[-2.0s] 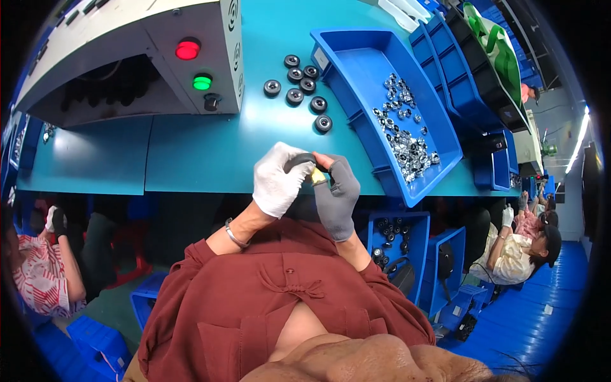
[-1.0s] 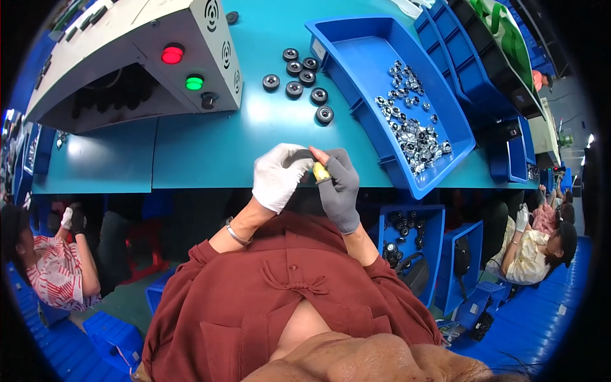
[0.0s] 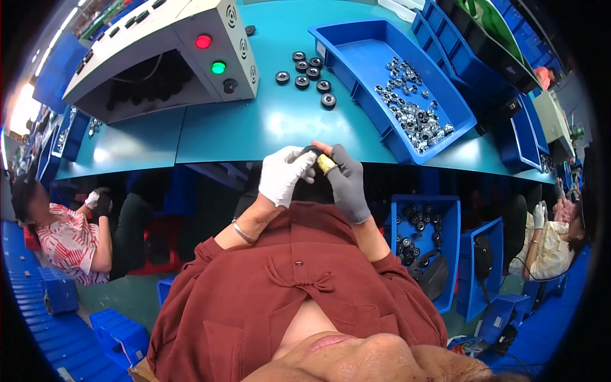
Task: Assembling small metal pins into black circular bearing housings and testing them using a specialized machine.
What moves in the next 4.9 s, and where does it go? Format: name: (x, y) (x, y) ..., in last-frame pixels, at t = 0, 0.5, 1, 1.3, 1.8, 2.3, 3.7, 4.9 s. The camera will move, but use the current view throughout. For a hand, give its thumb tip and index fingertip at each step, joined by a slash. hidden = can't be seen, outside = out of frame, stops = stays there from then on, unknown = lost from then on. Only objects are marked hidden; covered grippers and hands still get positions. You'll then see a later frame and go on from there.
black wheel with metal hub: (311, 153) (314, 169) (319, 168) (322, 166) (326, 142) (334, 119) (313, 124) (307, 89)
left hand: (310, 154)/(312, 155) (303, 162)/(309, 175) (317, 171)/(318, 168) (318, 170)/(323, 167) (312, 133)/(330, 136) (326, 120)/(337, 120) (309, 124)/(311, 127) (191, 78)/(191, 76)
right hand: (326, 162)/(316, 145) (310, 181)/(307, 158) (317, 181)/(318, 161) (322, 176)/(321, 156) (330, 154)/(326, 131) (336, 134)/(333, 110) (326, 138)/(321, 122) (411, 99)/(413, 94)

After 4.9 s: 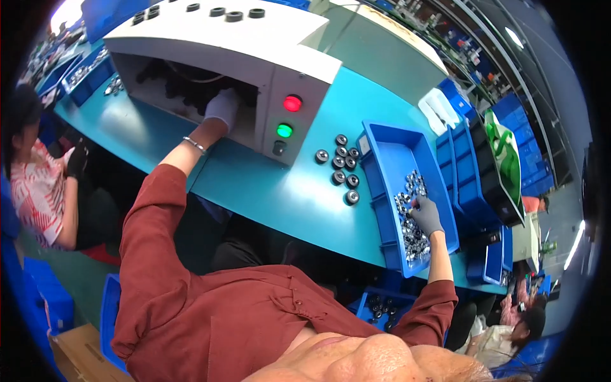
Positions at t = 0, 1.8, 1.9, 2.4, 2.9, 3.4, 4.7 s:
left hand: (230, 102)/(230, 99) (314, 211)/(325, 207) (315, 212)/(325, 207) (326, 230)/(320, 198) (336, 231)/(333, 207) (327, 223)/(329, 211) (329, 218)/(330, 211)
right hand: (413, 209)/(415, 204) (345, 226)/(346, 212) (345, 227)/(346, 212) (350, 231)/(353, 216) (338, 231)/(334, 216) (335, 227)/(343, 214) (337, 228)/(337, 210)

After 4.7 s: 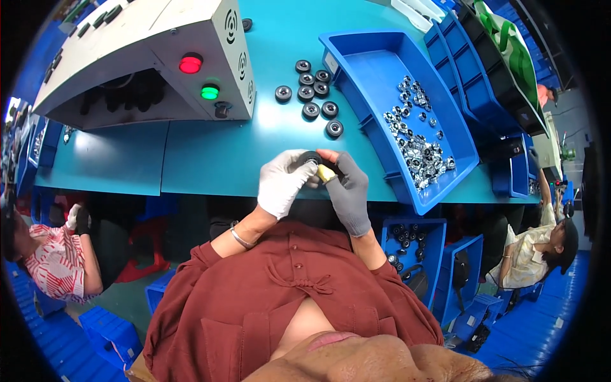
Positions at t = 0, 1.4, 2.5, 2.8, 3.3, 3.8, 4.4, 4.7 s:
black ring housing: (309, 160) (307, 160) (317, 166) (319, 166) (322, 163) (319, 162) stops
left hand: (313, 164)/(313, 155) (311, 166)/(310, 153) (310, 164)/(317, 165) (312, 160)/(319, 166) (310, 157)/(323, 161) (303, 152)/(314, 157) (318, 163)/(318, 154) (322, 170)/(314, 146)

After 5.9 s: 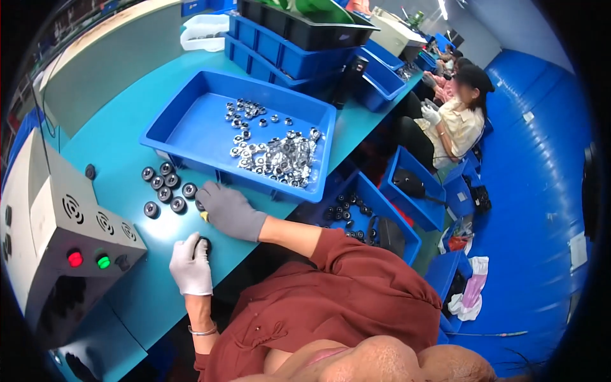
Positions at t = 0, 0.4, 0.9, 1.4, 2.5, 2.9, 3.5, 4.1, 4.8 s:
black ring housing: (204, 246) (190, 250) (190, 250) (190, 250) (190, 250) (183, 253) (175, 258) hidden hidden
black wheel with metal hub: (201, 203) (213, 226) (229, 249) (209, 250) hidden hidden hidden hidden hidden
black wheel with metal hub: (189, 191) (189, 191) (189, 191) (189, 191) (224, 237) (191, 248) (199, 244) (204, 238) (202, 233)
left hand: (201, 243)/(196, 233) (214, 245)/(190, 226) (241, 251)/(223, 237) (220, 252)/(203, 240) (235, 244)/(216, 230) (203, 252)/(174, 232) (180, 263)/(167, 247) (212, 242)/(197, 232) (212, 235)/(198, 230)
right hand: (210, 214)/(204, 200) (213, 233)/(203, 224) (239, 259)/(226, 247) (227, 232)/(213, 226) (233, 244)/(222, 237) (192, 240)/(187, 238) (188, 203)/(179, 191) (165, 191)/(154, 174) (179, 207)/(168, 186)

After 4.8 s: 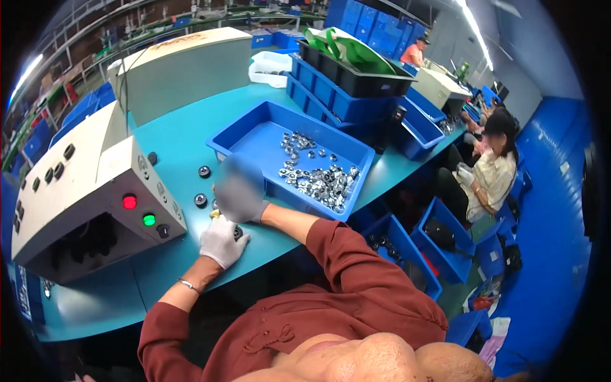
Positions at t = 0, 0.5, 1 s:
black wheel with metal hub: (237, 232) (223, 234) (225, 202)
left hand: (245, 239)/(234, 231) (226, 235)/(219, 222) (209, 186)/(210, 182)
right hand: (221, 210)/(216, 191) (220, 215)/(216, 197) (223, 193)/(226, 181)

